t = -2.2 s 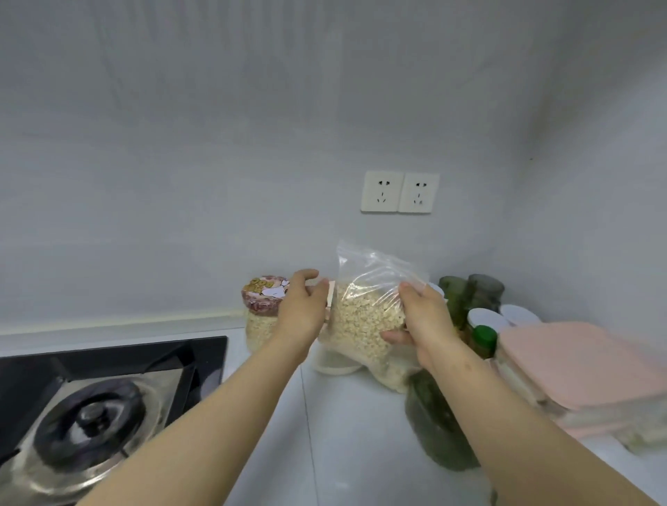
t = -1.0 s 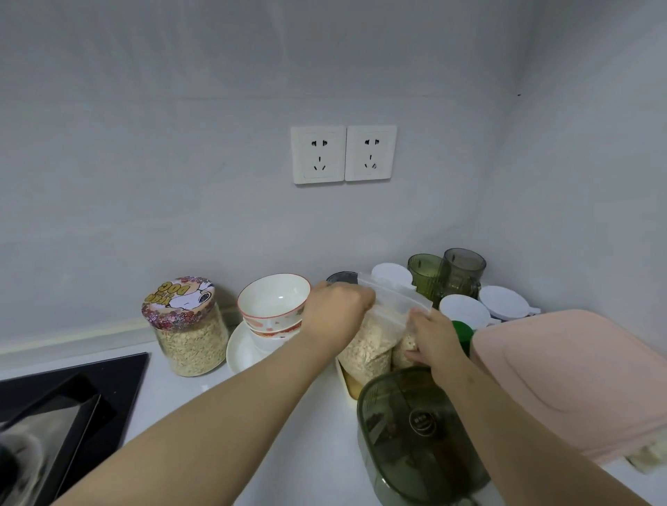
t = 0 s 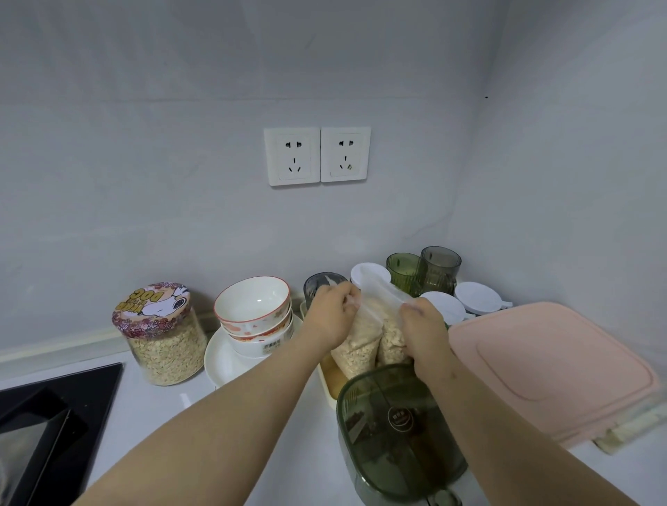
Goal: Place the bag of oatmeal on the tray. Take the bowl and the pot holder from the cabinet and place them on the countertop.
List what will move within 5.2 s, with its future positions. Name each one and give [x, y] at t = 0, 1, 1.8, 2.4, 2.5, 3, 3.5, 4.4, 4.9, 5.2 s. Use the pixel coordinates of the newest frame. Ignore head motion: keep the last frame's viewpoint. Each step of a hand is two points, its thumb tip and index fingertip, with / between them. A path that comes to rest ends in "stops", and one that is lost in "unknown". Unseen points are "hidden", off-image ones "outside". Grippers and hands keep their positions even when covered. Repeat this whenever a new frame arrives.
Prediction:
larger clear zip bag of oatmeal: [392, 329] [397, 327] [398, 326] [408, 298] stops
left hand: [350, 300]/[360, 292] [376, 324]/[375, 275] [354, 296]/[357, 283] [271, 311]/[281, 299] [246, 327]/[254, 318] [91, 422]/[111, 404] outside unknown
right hand: [409, 307]/[401, 310] [408, 283]/[401, 272] [398, 275]/[393, 265] [333, 309]/[323, 304] [326, 324]/[324, 321] [190, 408]/[176, 411] outside unknown

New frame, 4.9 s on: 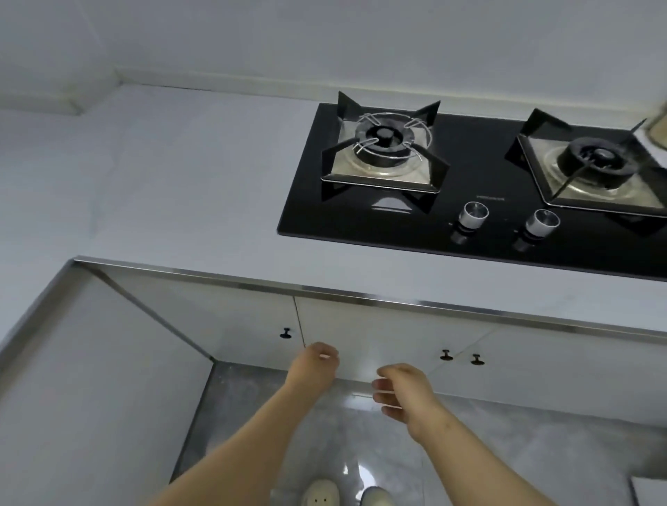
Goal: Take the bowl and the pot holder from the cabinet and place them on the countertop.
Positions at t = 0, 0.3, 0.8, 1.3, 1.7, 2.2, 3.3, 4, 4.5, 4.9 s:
white cabinet door with black knob: [370, 342] [370, 342] [342, 335] [345, 364] [311, 392] [286, 398] [272, 403] stops
white cabinet door with black knob: [552, 370] [552, 370] [552, 370] [552, 370] [552, 370] [552, 370] [544, 372] [603, 419] [634, 455] [653, 424]
left hand: [330, 358]/[339, 353] [417, 371]/[428, 368] [441, 356]/[440, 358] [421, 437]/[418, 438] [331, 443]/[318, 425] [253, 458]/[253, 418] [500, 356]/[501, 338] outside outside outside
right hand: [380, 373]/[377, 374] [465, 389]/[462, 389] [529, 416]/[527, 415] [464, 432]/[461, 438] outside [328, 503]/outside [564, 375]/[555, 376] outside outside outside

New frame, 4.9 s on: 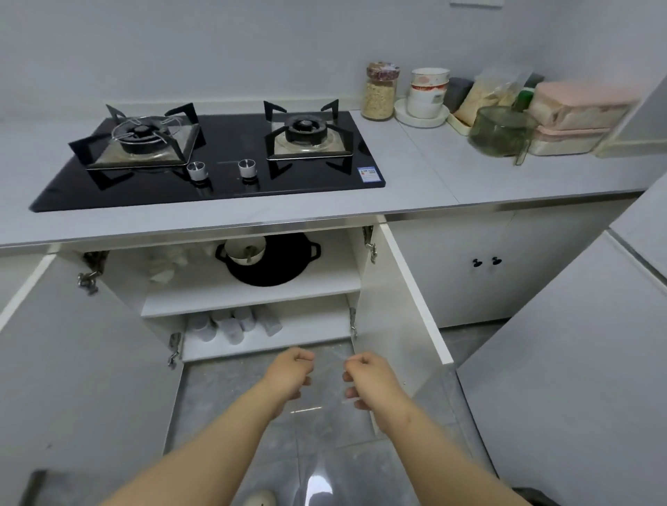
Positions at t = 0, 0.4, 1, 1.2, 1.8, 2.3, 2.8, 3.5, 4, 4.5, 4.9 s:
white dark-rimmed bowl with spoon: [245, 250] [245, 250] [245, 250] [242, 250] [242, 271] [171, 288] outside outside outside outside outside
left hand: [310, 362]/[316, 356] [227, 303]/[232, 300] [228, 262]/[230, 263] [234, 249]/[232, 251] [226, 281]/[226, 278] [135, 312]/[152, 312] outside outside outside outside outside
right hand: [348, 365]/[342, 368] [276, 309]/[272, 308] [270, 279]/[268, 279] [277, 279]/[273, 281] [268, 275]/[264, 275] [198, 286]/[186, 277] outside outside outside outside outside

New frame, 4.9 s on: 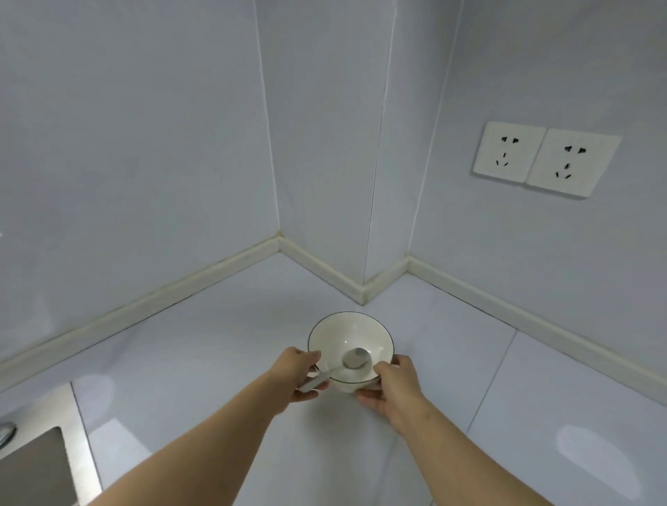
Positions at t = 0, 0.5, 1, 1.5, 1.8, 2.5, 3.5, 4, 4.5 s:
white dark-rimmed bowl with spoon: [350, 349] [343, 331] [338, 337] stops
left hand: [318, 351]/[317, 361] [301, 335]/[302, 345] [267, 485]/[271, 491] outside unknown
right hand: [374, 370]/[375, 359] [362, 350]/[359, 354] [343, 498]/[337, 497] outside unknown

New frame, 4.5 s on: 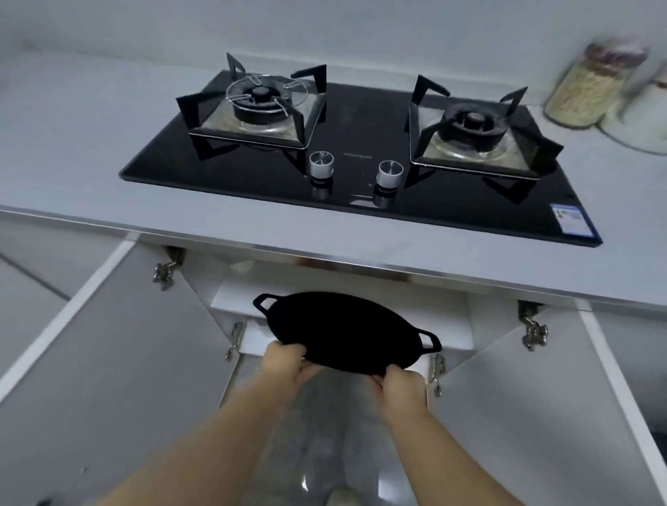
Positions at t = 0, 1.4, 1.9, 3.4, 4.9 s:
white cabinet door with black knob: [125, 376] [125, 376] [125, 376] [125, 376] [86, 396]
round black two-handled griddle pan: [345, 332] [11, 180] [33, 148] [87, 108] [87, 108]
left hand: [306, 353]/[303, 341] outside outside outside outside
right hand: [383, 374]/[377, 360] outside outside/[5, 133] [10, 155]/[13, 151] [69, 489]/[52, 493]

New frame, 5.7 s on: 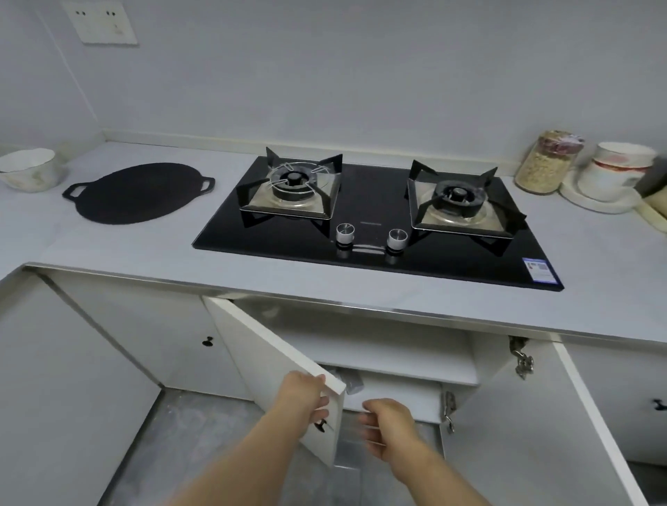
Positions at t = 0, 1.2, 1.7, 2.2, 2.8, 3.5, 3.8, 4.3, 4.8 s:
white cabinet door with black knob: [276, 370] [286, 346] [286, 353] stops
white cabinet door with black knob: [537, 433] [537, 433] [509, 450] [513, 454] [472, 432] [441, 380] [441, 369] [452, 358] [454, 350]
left hand: [323, 377]/[324, 383] [376, 337]/[386, 329] [561, 482]/[578, 483] outside [423, 457]/[434, 458] [343, 345]/[351, 346] [349, 336]/[356, 339] [353, 322]/[360, 325] [347, 324]/[354, 325]
right hand: [366, 411]/[362, 412] [442, 368]/[438, 366] outside outside [492, 474]/[516, 486] [405, 347]/[398, 354] [393, 337]/[387, 339] [388, 333]/[385, 320] [382, 327]/[383, 319]

